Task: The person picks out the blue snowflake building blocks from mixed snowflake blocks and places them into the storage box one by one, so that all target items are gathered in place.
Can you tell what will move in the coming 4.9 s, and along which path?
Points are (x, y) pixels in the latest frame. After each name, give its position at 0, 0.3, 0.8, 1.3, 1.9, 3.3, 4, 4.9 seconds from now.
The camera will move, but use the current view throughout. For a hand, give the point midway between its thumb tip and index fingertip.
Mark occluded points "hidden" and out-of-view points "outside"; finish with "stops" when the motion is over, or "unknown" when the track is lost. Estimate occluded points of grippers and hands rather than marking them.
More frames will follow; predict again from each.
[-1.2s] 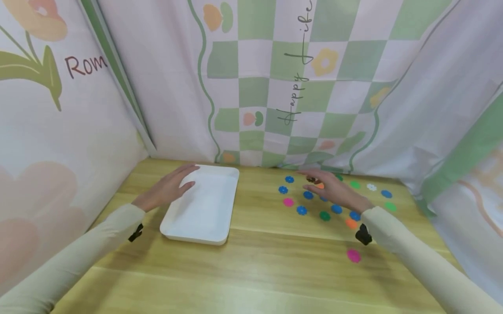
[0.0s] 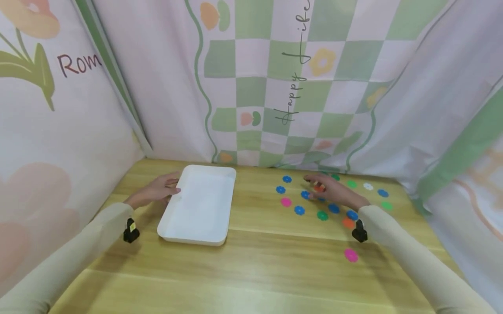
white rectangular storage tray: (199, 203) (200, 204) (201, 204) (206, 205) (211, 207) (230, 214) (235, 215) (239, 219)
blue snowflake block: (305, 194) (305, 194) (305, 194) (305, 194) (306, 193) (288, 181) (253, 177) (227, 190)
left hand: (191, 181) (192, 183) (192, 183) (196, 184) (201, 185) (217, 191) (220, 193) (225, 195)
right hand: (317, 186) (315, 187) (316, 190) (315, 194) (316, 194) (302, 179) (268, 176) (240, 188)

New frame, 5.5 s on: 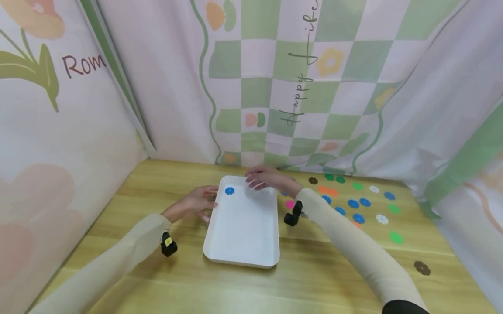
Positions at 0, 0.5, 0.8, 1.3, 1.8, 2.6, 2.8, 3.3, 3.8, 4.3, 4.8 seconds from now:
blue snowflake block: (291, 181) (291, 181) (291, 181) (291, 181) (291, 181) (292, 182) (293, 182) (295, 182) (288, 177) (258, 182) (243, 190)
right hand: (259, 176) (284, 171) (293, 171) (302, 176) (301, 180) (300, 183) (301, 184) (303, 183) (299, 174) (272, 179) (257, 187)

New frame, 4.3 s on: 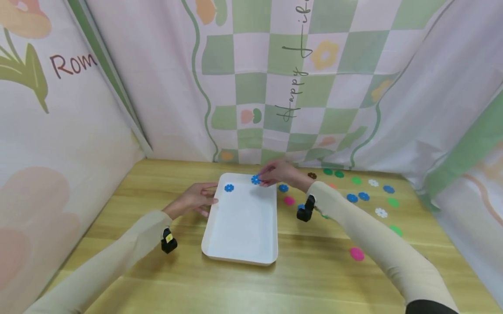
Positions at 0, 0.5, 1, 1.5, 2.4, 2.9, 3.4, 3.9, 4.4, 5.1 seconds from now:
blue snowflake block: (255, 180) (240, 188) stops
right hand: (270, 176) (254, 185) (255, 186) (256, 184) (274, 170) (296, 170) (303, 175) (298, 185) (295, 189) (297, 191)

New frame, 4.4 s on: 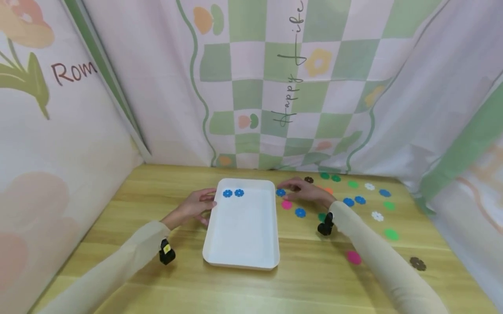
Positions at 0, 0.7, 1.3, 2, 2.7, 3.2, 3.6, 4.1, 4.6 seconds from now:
blue snowflake block: (281, 193) (283, 194) (287, 190) (282, 181) (265, 182) (235, 191) (225, 203) stops
right hand: (292, 193) (294, 194) (298, 188) (295, 177) (279, 179) (249, 190) (238, 201) (239, 201) (240, 194)

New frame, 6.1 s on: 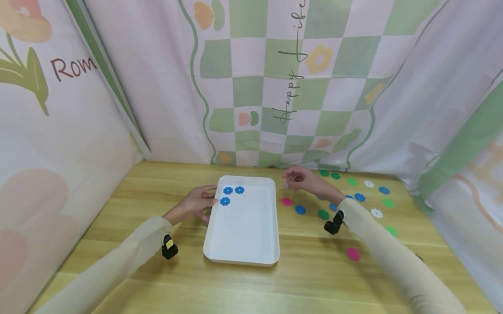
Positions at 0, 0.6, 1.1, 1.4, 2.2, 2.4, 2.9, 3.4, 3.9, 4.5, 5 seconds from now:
blue snowflake block: (300, 209) (300, 209) (300, 209) (300, 209) (299, 209) (300, 210) (304, 199) (294, 194) (272, 185) (245, 192) (240, 201)
right hand: (295, 182) (313, 200) (312, 207) (312, 207) (312, 209) (313, 209) (317, 198) (306, 191) (286, 181) (260, 189) (255, 197)

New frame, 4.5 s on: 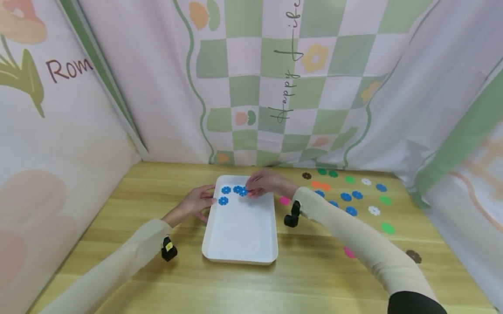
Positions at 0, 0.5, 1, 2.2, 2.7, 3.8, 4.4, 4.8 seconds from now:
blue snowflake block: (243, 191) (238, 200) stops
right hand: (257, 188) (253, 196) (255, 193) (322, 176) (328, 191) (330, 194) (329, 194) (324, 184)

